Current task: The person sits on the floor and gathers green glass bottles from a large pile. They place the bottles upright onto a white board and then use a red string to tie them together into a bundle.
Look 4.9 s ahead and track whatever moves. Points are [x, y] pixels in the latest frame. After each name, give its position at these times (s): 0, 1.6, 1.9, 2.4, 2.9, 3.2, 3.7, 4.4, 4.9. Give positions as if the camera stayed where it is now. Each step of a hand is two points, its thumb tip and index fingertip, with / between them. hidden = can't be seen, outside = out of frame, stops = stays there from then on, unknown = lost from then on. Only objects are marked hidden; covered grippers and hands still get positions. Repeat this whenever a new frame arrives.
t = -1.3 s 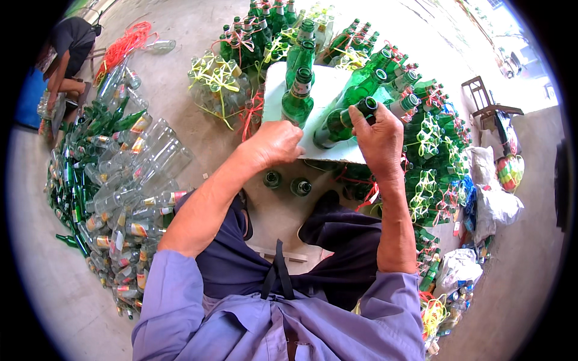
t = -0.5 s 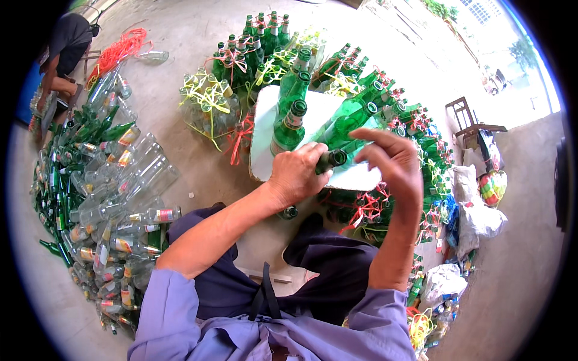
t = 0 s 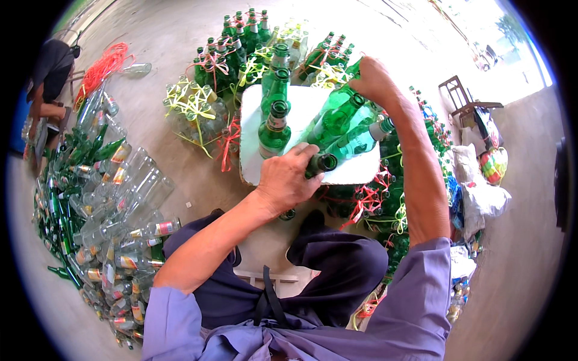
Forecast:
dark green glass bottle: [314, 165] [313, 165] [314, 167] [319, 168] [318, 167] [318, 165] [315, 152] [305, 146] [306, 137]
green glass bottle: [338, 97] [305, 89] [306, 77] stops
green glass bottle: [335, 122] [335, 122] [335, 122] [333, 124] [308, 114] [306, 112] [308, 103] stops
left hand: [319, 174]/[316, 150] [318, 176]/[317, 151] [319, 176]/[318, 153] [321, 178]/[319, 153] [320, 177]/[319, 152] [319, 175]/[318, 150] [318, 167]/[311, 139] [296, 195]/[301, 174] [284, 185]/[288, 166]
right hand: [357, 82]/[362, 78] [314, 61]/[320, 60] [329, 79]/[345, 79] [337, 102]/[354, 100] [316, 89]/[330, 88] [313, 89]/[327, 85] [336, 158]/[328, 136] [315, 132]/[319, 135] [312, 132]/[316, 126]

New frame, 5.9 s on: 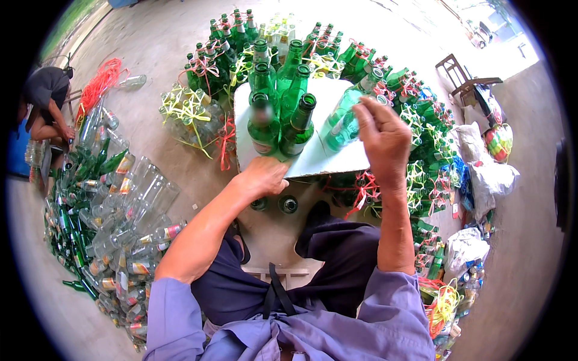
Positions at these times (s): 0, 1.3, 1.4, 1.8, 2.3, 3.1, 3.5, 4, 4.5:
light green labeled bottle: [352, 97] [358, 95] [355, 94] [330, 86] [324, 86] [323, 75] stops
pale blue-green bottle: [347, 128] [347, 128] [347, 128] [347, 128] [347, 128] [347, 128] [358, 124] [337, 107] [329, 102]
left hand: [282, 182]/[284, 168] [299, 212]/[305, 193] [299, 214]/[306, 194] [299, 214]/[305, 196] [299, 215]/[305, 197] [301, 215]/[306, 199] stops
right hand: [355, 114]/[361, 101] [366, 75]/[378, 79] [360, 71]/[372, 75] [333, 57]/[345, 59] [323, 54]/[332, 53] [349, 69]/[363, 72] [366, 111]/[378, 106] [342, 93]/[358, 95] [333, 101]/[343, 92]

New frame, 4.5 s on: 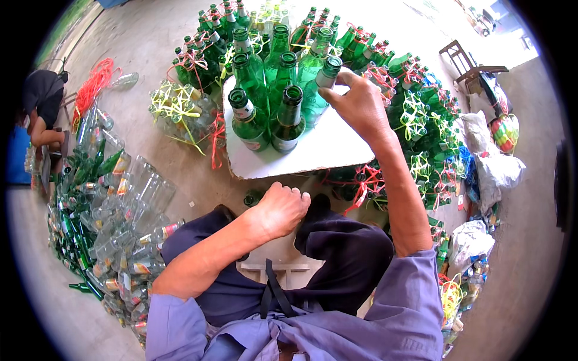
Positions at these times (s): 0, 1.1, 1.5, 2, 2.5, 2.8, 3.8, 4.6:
green bottle with neck label: hidden hidden [277, 204] [272, 204] [278, 227] [288, 226] [303, 140] [316, 128]
left hand: [295, 216]/[298, 201] [293, 214]/[294, 202] [280, 184]/[266, 180] [272, 169]/[265, 162] [268, 168]/[262, 158] [269, 168]/[262, 157] [264, 171]/[258, 158] [258, 173]/[253, 157]
right hand: [325, 91]/[337, 80] [314, 131]/[312, 132] [315, 147]/[323, 148] [285, 210]/[293, 203] [307, 208]/[315, 202] [343, 191]/[349, 185] [331, 113]/[345, 110] [308, 142]/[311, 147]

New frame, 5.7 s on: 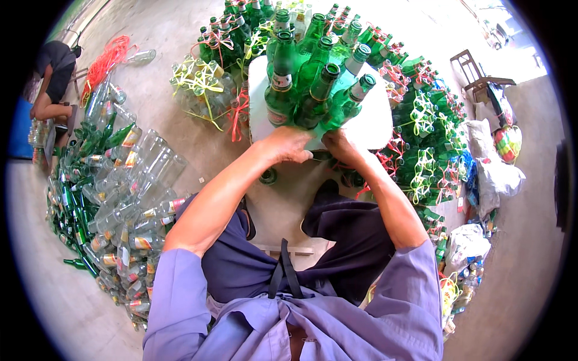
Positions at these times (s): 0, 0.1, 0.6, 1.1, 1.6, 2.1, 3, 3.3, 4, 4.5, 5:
green glass bottle: [268, 175] [268, 175] [268, 175] [268, 175] [265, 177] [266, 175] [298, 170] stops
left hand: [307, 156]/[310, 139] [308, 152]/[313, 133] [304, 147]/[311, 133] [306, 150]/[297, 143] [283, 144]/[278, 132] [276, 145]/[272, 131] [283, 143]/[282, 124] [285, 142]/[281, 126] [286, 145]/[283, 130] [279, 154]/[278, 136] [270, 167]/[268, 151]
right hand: [327, 139]/[330, 142] [328, 137]/[330, 138] [328, 140]/[329, 139] [307, 157]/[313, 156] [270, 183]/[272, 172] [271, 181]/[274, 179] [296, 175]/[302, 175] [298, 176]/[304, 174] [319, 167]/[325, 163] [360, 206]/[360, 203] [334, 233]/[335, 232]

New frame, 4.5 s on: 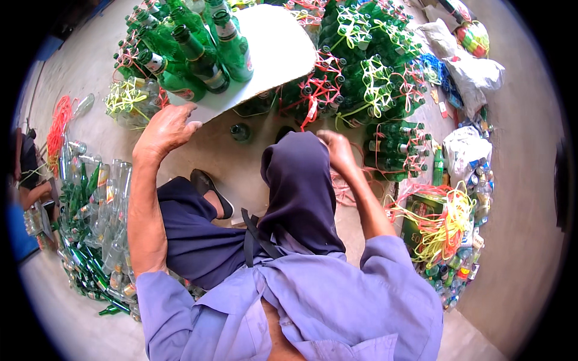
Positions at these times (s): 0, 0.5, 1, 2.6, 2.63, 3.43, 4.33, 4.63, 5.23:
red plastic string: [344, 188] [347, 178] [347, 177] [379, 132] [379, 131] [336, 95] [268, 82] [296, 102] [287, 124]
left hand: [196, 125]/[192, 110] [197, 140]/[194, 127] [203, 147]/[201, 128] [341, 108]/[343, 108] [338, 105]/[340, 108] [80, 46]/[94, 37] [92, 132]/[97, 134] [130, 148]/[132, 148] [165, 176]/[166, 180]
right hand: [315, 141]/[316, 137] [314, 179]/[317, 178] [311, 166]/[317, 162] [382, 115]/[370, 114] [382, 115]/[369, 113] [387, 123]/[379, 123] [416, 77]/[411, 81] [415, 80]/[411, 83] [407, 88]/[404, 92]

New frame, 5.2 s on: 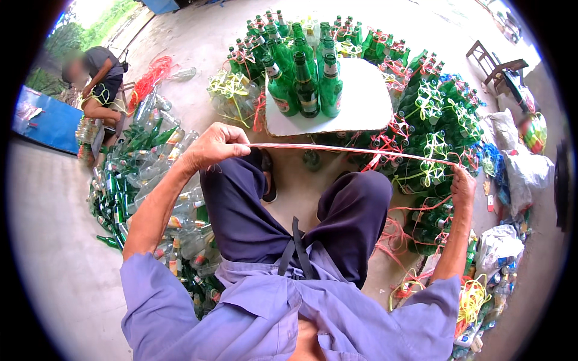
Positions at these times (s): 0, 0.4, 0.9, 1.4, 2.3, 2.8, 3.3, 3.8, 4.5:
red plastic string: [352, 150] [337, 97] [349, 24] [339, 47] [370, 91] [357, 107] [340, 118] [320, 123] [316, 121]
left hand: [247, 148]/[245, 152] [220, 82]/[224, 98] [229, 5]/[239, 1] [249, 38]/[256, 36] [256, 103]/[261, 101] [273, 121]/[278, 121] [285, 129]/[291, 129] [293, 130]/[299, 131] [299, 122]/[303, 126]
right hand: [457, 165]/[454, 168] [458, 141]/[454, 146] [448, 82]/[444, 86] [411, 70]/[410, 73] [392, 115]/[390, 119] [367, 129]/[366, 136] [335, 142]/[335, 147] [297, 150]/[301, 152] [290, 152]/[293, 158]

